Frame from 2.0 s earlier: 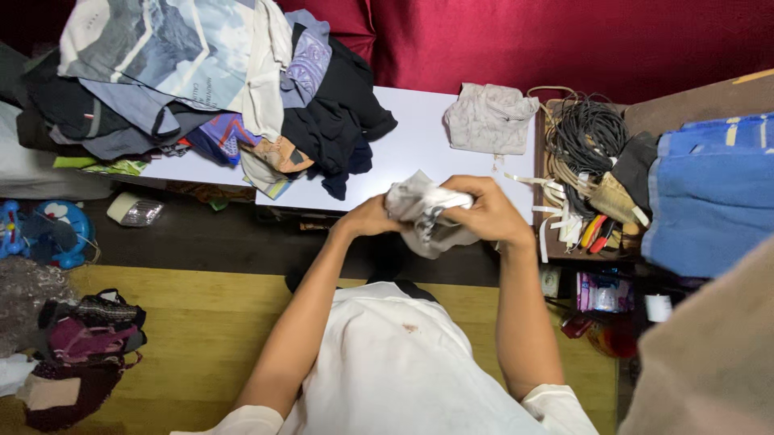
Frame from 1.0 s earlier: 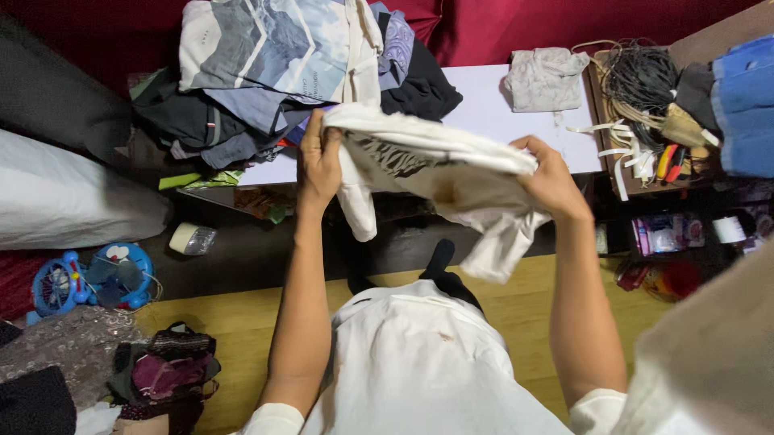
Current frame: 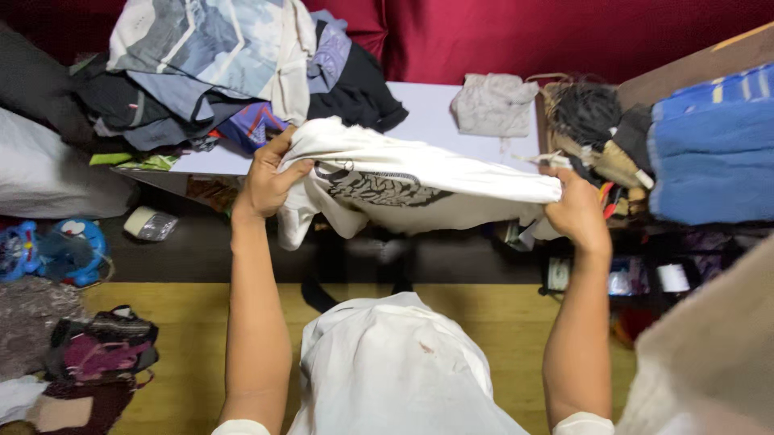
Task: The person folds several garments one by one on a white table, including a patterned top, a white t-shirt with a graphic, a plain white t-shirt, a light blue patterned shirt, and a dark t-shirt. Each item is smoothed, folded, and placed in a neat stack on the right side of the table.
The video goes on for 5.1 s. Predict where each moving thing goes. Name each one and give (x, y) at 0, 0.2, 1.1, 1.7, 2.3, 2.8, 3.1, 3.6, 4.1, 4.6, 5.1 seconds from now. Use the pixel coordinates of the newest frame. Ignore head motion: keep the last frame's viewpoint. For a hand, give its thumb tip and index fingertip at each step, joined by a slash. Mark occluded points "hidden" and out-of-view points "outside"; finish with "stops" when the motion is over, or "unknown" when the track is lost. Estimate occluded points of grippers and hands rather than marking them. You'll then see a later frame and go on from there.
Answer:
white t-shirt with black lettering graphic: (417, 181) (435, 172) (461, 121) (338, 102) (311, 116) (308, 117) (305, 124) (298, 124) (306, 136) (307, 122) (314, 130)
left hand: (313, 164)/(311, 126) (320, 167)/(321, 133) (331, 171)/(327, 157) (259, 220)/(251, 211) (279, 217)/(282, 220) (254, 221)/(261, 227) (243, 217)/(244, 217) (263, 233)/(258, 237) (248, 225)/(230, 222) (263, 236)/(253, 224) (246, 225)/(248, 221)
right hand: (542, 194)/(542, 172) (563, 170)/(558, 157) (579, 24)/(576, 20) outside (416, 123)/(429, 126) (416, 114)/(432, 124) (434, 85)/(454, 83) (408, 156)/(424, 148) (451, 153)/(443, 146) (468, 169)/(467, 156) (487, 159)/(483, 158)

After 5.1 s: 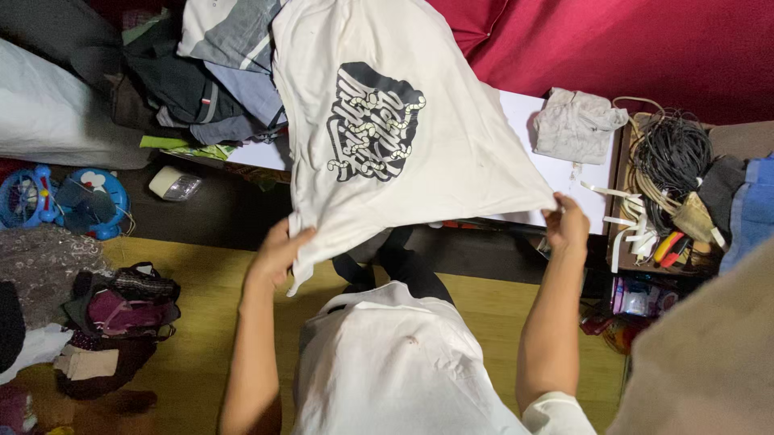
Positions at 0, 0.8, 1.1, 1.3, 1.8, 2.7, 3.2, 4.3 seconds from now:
white t-shirt with black lettering graphic: (393, 133) (368, 97) (373, 97) (373, 101) (431, 97) (577, 100) (497, 119) (496, 130)
left hand: (312, 229)/(309, 221) (298, 154)/(300, 167) (285, 141)/(293, 156) (269, 149)/(250, 160) (259, 79)/(278, 59) outside (364, 145)/(358, 136) (435, 137)/(407, 103)
right hand: (563, 194)/(558, 191) (494, 143)/(476, 157) (502, 128)/(490, 131) (526, 131)/(524, 131) (640, 139)/(631, 121) (766, 163)/(758, 140) (590, 168)/(589, 162) (565, 117)/(584, 106)

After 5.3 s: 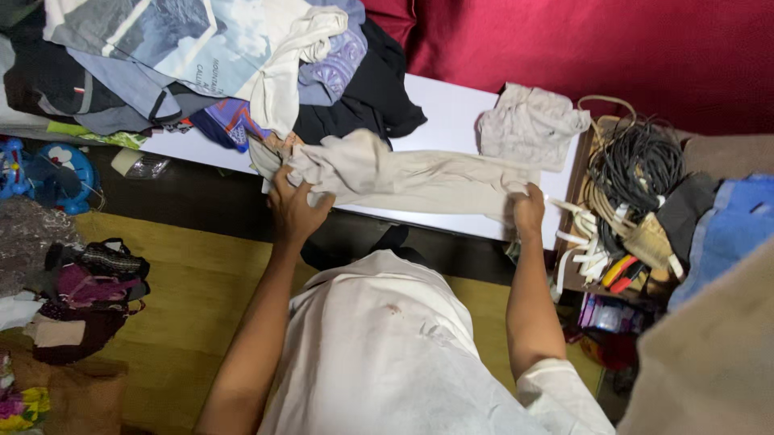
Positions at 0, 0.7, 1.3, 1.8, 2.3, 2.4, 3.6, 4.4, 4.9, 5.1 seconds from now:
white t-shirt with black lettering graphic: (405, 179) (412, 183) (481, 186) (461, 183) (488, 188) (491, 187) (464, 176) (443, 225) (463, 231) (497, 210)
left hand: (329, 198)/(313, 190) (325, 178)/(303, 181) (407, 165)/(376, 148) (414, 205)/(407, 169) (424, 192)/(409, 163) (424, 189)/(411, 166) (424, 175)/(455, 198) (422, 221)/(440, 225) (453, 219)/(447, 216) (483, 209)/(471, 182)
right hand: (520, 192)/(524, 186) (492, 198)/(516, 194) (579, 191)/(592, 184) (511, 195)/(545, 190) (558, 194)/(573, 189) (559, 194)/(574, 188) (476, 217)/(486, 187) (489, 240)/(497, 224) (488, 240)/(491, 223) (521, 222)/(528, 202)

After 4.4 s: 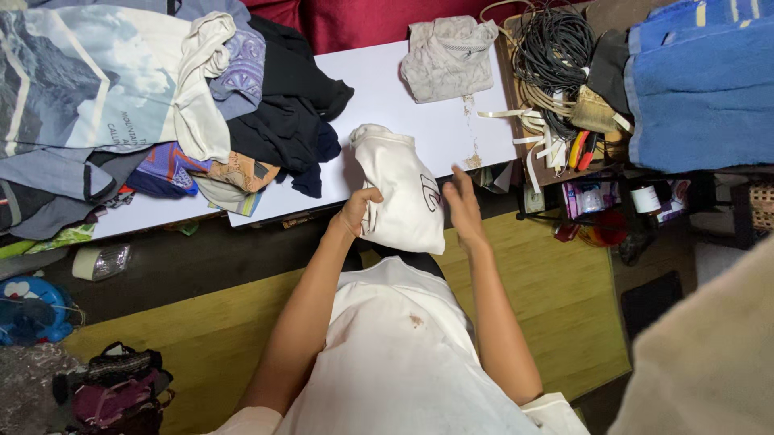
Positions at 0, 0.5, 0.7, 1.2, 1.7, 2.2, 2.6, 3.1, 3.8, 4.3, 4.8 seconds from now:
white t-shirt with black lettering graphic: (402, 193) (424, 191) (445, 157) (453, 52) (440, 68) (440, 58) (431, 71) stops
white t-shirt with blue mountain print: (91, 82) (91, 82) (91, 82) (91, 82) (91, 82) (91, 82) (91, 82) (91, 82) (116, 102) (96, 61) (192, 117)
left hand: (379, 198)/(398, 195) (407, 183)/(403, 185) (429, 161)/(408, 143) (444, 68)/(413, 45) (440, 111)/(429, 62) (439, 101)/(424, 56) (351, 119)/(348, 112) (65, 206)/(33, 199) outside outside (1, 133)/outside
right hand: (446, 186)/(448, 169) (448, 189)/(445, 173) (469, 158)/(467, 138) (483, 55)/(498, 24) (445, 76)/(449, 48) (451, 65)/(456, 40) (453, 128)/(457, 124) (235, 192)/(230, 171) (248, 116)/(259, 108) (242, 39)/outside (268, 17)/(286, 16)

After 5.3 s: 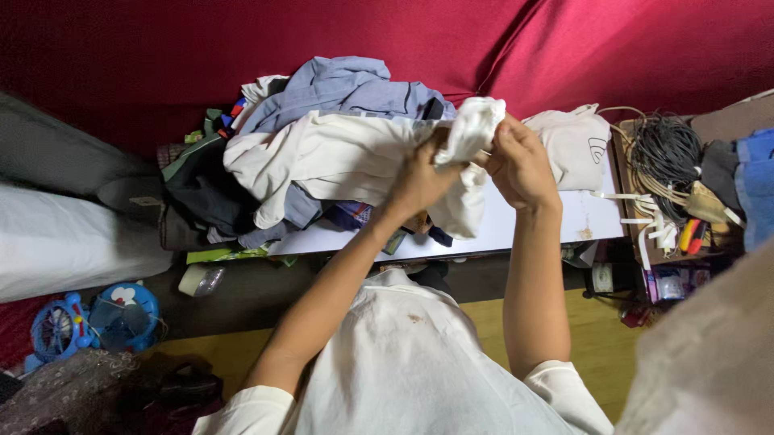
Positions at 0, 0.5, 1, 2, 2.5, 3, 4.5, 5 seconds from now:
white t-shirt with blue mountain print: (369, 157) (409, 154) (421, 171) (540, 250) (521, 287) (523, 287) (439, 241) (429, 227)
left hand: (468, 164)/(460, 134) (385, 108)/(384, 107) (388, 145)/(375, 111) (437, 231)/(449, 216) (516, 295)/(510, 240) (551, 300)/(547, 284) (317, 243)/(314, 222) (296, 222)/(288, 198)
right hand: (500, 126)/(485, 121) (506, 162)/(501, 163) (499, 214)/(521, 164) (669, 267)/(680, 243) (573, 291)/(572, 278) (596, 278)/(594, 263) (577, 234)/(561, 215) (580, 212)/(573, 208)

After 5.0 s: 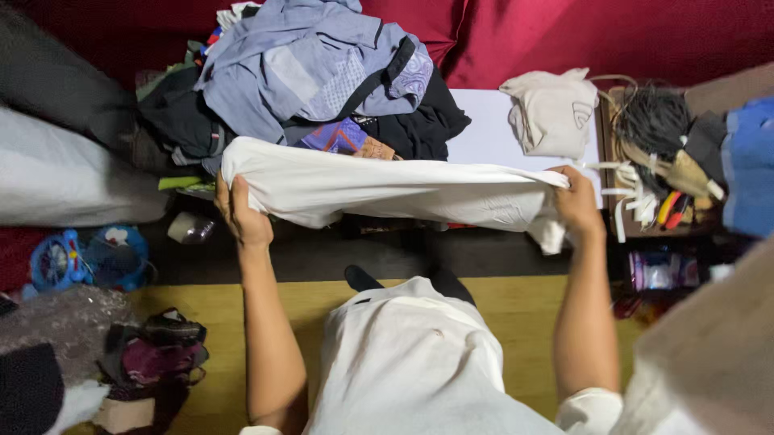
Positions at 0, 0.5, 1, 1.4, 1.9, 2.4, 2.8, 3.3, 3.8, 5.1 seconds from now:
white t-shirt with blue mountain print: (393, 191) (416, 120) (392, 133) (379, 151) (400, 155) (410, 155) (413, 160) (401, 134) (386, 136) (383, 113)
left hand: (238, 175)/(232, 150) (253, 23)/(245, 2) (336, 99)/(322, 63) (301, 195)/(295, 197) (334, 228)/(326, 228) (342, 257)/(337, 264) (320, 260)/(327, 266) (309, 118)/(303, 113) (305, 192)/(298, 202) (297, 19)/(282, 17)
right hand: (547, 180)/(541, 175) (587, 64)/(613, 44) (473, 141)/(485, 128) (510, 198)/(539, 198) (531, 215)/(539, 216) (558, 216)/(561, 220) (556, 227)/(554, 235) (544, 166)/(537, 165) (502, 190)/(518, 194) (501, 111)/(496, 105)

